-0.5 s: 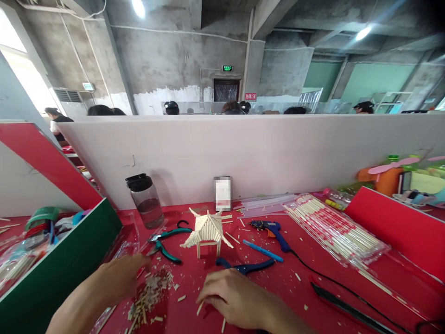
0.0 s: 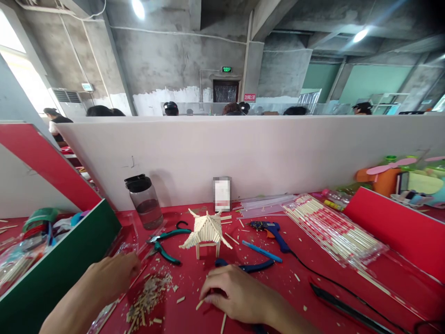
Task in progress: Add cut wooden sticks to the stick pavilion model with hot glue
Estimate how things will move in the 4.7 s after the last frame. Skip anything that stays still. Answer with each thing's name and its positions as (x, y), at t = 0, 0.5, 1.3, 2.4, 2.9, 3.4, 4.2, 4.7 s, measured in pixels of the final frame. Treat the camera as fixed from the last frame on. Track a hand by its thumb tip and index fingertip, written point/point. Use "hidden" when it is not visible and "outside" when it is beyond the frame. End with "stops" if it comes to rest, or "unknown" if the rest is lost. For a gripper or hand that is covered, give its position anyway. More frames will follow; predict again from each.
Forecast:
short cut wooden stick: (200, 304) (201, 302) (204, 292) (218, 246) (217, 246) (219, 246) (223, 258) (215, 269)
left hand: (128, 267)/(136, 275) (144, 250)/(138, 261) (172, 287)/(166, 291) (222, 249)/(214, 267) (221, 247)/(216, 267) (223, 249)/(219, 265) (224, 261)/(215, 275) (216, 285)/(207, 301)
right hand: (206, 301)/(198, 305) (206, 301)/(201, 302) (209, 289)/(205, 291) (225, 249)/(220, 238) (226, 248)/(221, 240) (226, 248)/(221, 241) (226, 246)/(222, 239) (227, 232)/(225, 232)

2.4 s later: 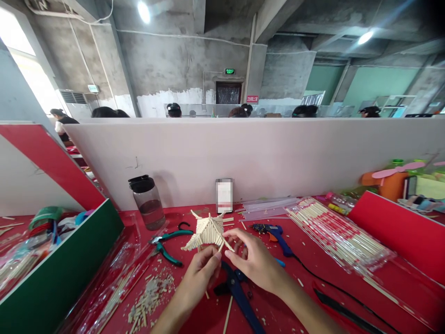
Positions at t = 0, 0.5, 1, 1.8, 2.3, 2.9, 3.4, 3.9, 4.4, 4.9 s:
short cut wooden stick: (220, 248) (220, 248) (221, 248) (225, 260) (217, 271) (207, 285) stops
left hand: (224, 252)/(217, 269) (224, 249)/(219, 269) (225, 251)/(221, 268) (227, 264)/(217, 277) (219, 288)/(209, 304) (198, 223)/(196, 224) (208, 219)/(206, 213) stops
right hand: (228, 252)/(222, 240) (229, 251)/(223, 242) (229, 250)/(224, 243) (228, 249)/(224, 241) (229, 234)/(228, 234) (229, 230)/(227, 230) (228, 231)/(225, 227) (229, 234)/(226, 232) stops

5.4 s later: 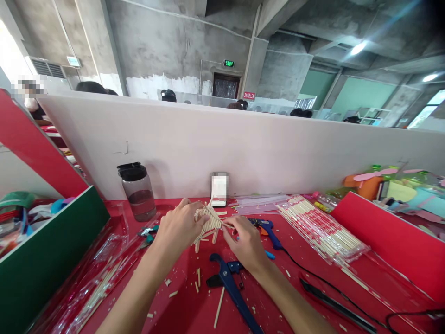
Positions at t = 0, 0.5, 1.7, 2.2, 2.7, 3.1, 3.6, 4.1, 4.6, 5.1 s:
right hand: (225, 227)/(222, 225) (228, 230)/(221, 229) (226, 228)/(222, 224) (232, 229)/(238, 226) (223, 222)/(221, 228) (223, 226)/(221, 228) (222, 226)/(221, 230) (222, 225)/(221, 231) stops

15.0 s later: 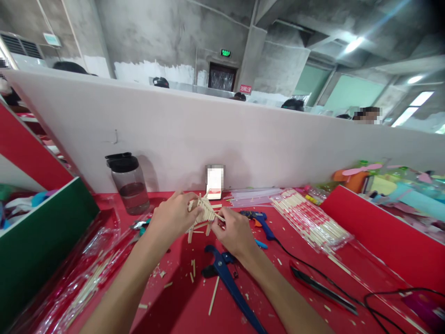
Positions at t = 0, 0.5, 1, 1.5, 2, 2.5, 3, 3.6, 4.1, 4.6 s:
left hand: (199, 206)/(196, 200) (199, 206)/(196, 203) (199, 206)/(196, 203) (198, 207)/(197, 202) (199, 206)/(196, 202) (199, 206)/(197, 203) (199, 206)/(197, 201) (199, 206)/(196, 203) (197, 209)/(202, 203) (203, 229)/(214, 222)
right hand: (218, 220)/(218, 223) (221, 223)/(218, 221) (218, 218)/(217, 223) (218, 221)/(217, 223) (221, 222)/(217, 221) (218, 217)/(217, 220) (218, 221)/(216, 220) (218, 222)/(216, 219) (219, 223)/(210, 216) (223, 226)/(211, 220)

